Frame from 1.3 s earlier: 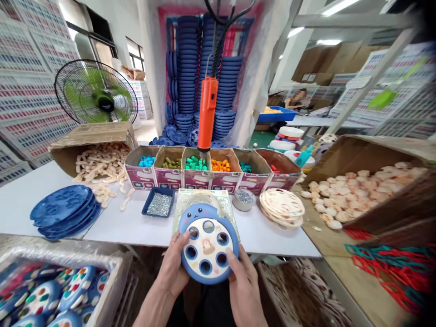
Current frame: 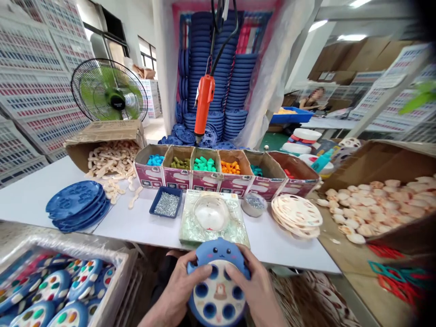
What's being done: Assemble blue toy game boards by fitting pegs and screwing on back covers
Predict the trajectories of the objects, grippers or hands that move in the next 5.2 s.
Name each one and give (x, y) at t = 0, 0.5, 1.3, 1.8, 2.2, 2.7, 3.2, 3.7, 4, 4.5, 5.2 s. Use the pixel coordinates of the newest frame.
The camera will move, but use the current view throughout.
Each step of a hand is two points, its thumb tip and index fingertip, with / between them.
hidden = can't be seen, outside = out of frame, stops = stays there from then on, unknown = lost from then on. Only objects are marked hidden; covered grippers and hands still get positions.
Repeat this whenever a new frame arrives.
blue toy game board shell: (219, 283) (216, 251) (214, 216) stops
red peg: hidden hidden hidden hidden (299, 163) (280, 190) (218, 203) stops
dark teal peg: hidden hidden hidden hidden hidden (276, 221) (206, 234) (211, 219) (213, 215) (230, 207) (226, 211)
left hand: (210, 261)/(209, 254) (178, 226)/(177, 215) (272, 170)/(277, 174) (269, 176)/(266, 171) unknown

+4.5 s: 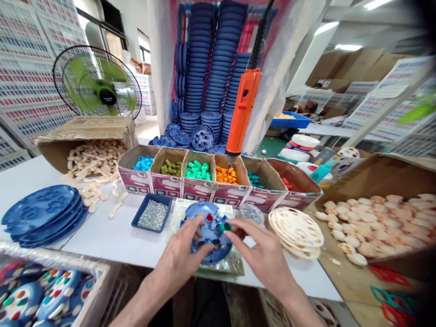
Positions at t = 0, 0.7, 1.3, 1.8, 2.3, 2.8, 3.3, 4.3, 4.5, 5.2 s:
orange peg: hidden hidden hidden hidden (242, 204) (223, 236) (228, 238) (216, 242) stops
mint green peg: hidden hidden hidden hidden (180, 170) (163, 231) (161, 237) (168, 248) (170, 248) (174, 249)
left hand: (205, 241)/(207, 220) (164, 201)/(166, 194) (197, 160)/(199, 160) (209, 170)/(208, 165) (183, 172)/(183, 168) (167, 235)/(169, 225) (162, 242)/(167, 233) (169, 249)/(173, 240) (170, 249)/(175, 241) (174, 250)/(179, 241)
right hand: (226, 234)/(223, 225) (222, 230)/(216, 225) (237, 174)/(233, 171) (219, 166)/(220, 161) (241, 208)/(235, 202) (221, 238)/(219, 234) (226, 243)/(222, 237) (215, 246)/(211, 243) stops

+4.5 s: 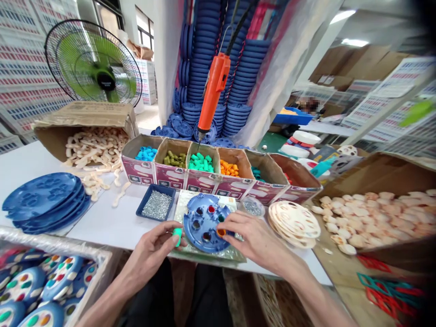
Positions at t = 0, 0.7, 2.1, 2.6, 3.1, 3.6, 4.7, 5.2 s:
mint green peg: (178, 235) (182, 237) (204, 236) hidden hidden hidden hidden hidden
olive green peg: hidden hidden hidden hidden hidden (164, 151) (199, 219) (191, 220)
light blue peg: hidden hidden hidden hidden hidden hidden (159, 215) (169, 222)
left hand: (180, 236)/(182, 229) (183, 237)/(186, 229) (175, 255)/(178, 256) (143, 215)/(146, 213) (153, 160)/(151, 157) (156, 160)/(154, 156) (160, 215)/(165, 207) (170, 223)/(174, 215)
right hand: (224, 233)/(216, 232) (222, 233)/(217, 230) (206, 239)/(204, 235) (203, 229)/(199, 226) (162, 161)/(164, 156) (161, 154)/(161, 152) (201, 224)/(197, 218) (199, 226)/(189, 225)

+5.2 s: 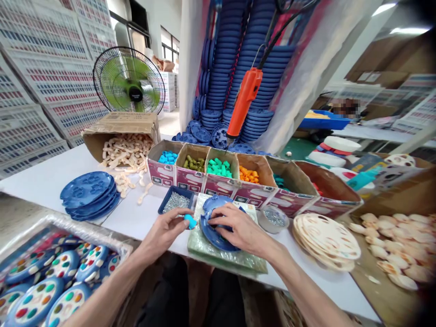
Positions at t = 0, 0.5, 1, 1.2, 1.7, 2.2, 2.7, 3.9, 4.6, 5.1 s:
light blue peg: (190, 222) (204, 224) (222, 211) (217, 209) (216, 211) hidden hidden (221, 204) stops
cream ear-shaped piece: hidden hidden (144, 191) (144, 191) (144, 187) (147, 188) (206, 210) (226, 192) stops
left hand: (192, 222)/(195, 215) (201, 222)/(204, 217) (161, 208)/(163, 205) (145, 196)/(146, 191) (147, 193)/(148, 189) (151, 194)/(152, 191) (205, 216)/(207, 203) (201, 229)/(209, 237) (206, 231)/(205, 239) (209, 237)/(215, 239)
right hand: (219, 228)/(208, 226) (205, 231)/(202, 218) (224, 209)/(225, 207) (215, 208)/(216, 207) (216, 210)/(213, 210) (217, 210)/(211, 202) (211, 210)/(205, 205) (237, 196)/(232, 193) (235, 197)/(230, 197) (240, 197)/(236, 191)

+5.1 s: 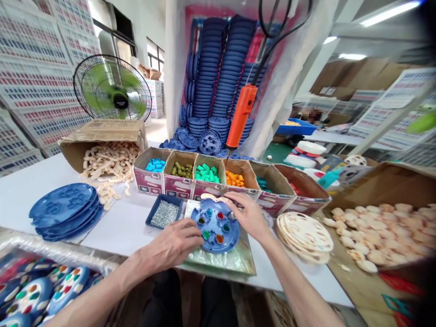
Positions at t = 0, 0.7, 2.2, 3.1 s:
left hand: (198, 245)/(205, 246) (330, 322)/(336, 324) (403, 307)/(403, 302) (351, 302)/(348, 314)
right hand: (227, 201)/(223, 196) outside outside (361, 262)/(349, 255)

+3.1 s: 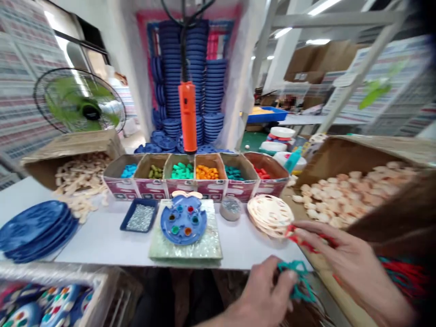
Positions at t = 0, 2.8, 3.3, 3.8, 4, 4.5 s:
red plastic lever frame: (297, 235) (183, 232) stops
red plastic lever frame: (310, 242) (206, 228) (199, 216) (194, 216) stops
teal plastic lever frame: (292, 269) hidden hidden hidden (161, 263) (173, 214)
teal plastic lever frame: (303, 289) hidden hidden hidden (162, 287) (158, 294)
right hand: (297, 232)/(293, 227) (198, 233)/(201, 224) (186, 220)/(196, 214) (182, 226)/(184, 217) (165, 259)/(159, 254) (179, 207)/(174, 210)

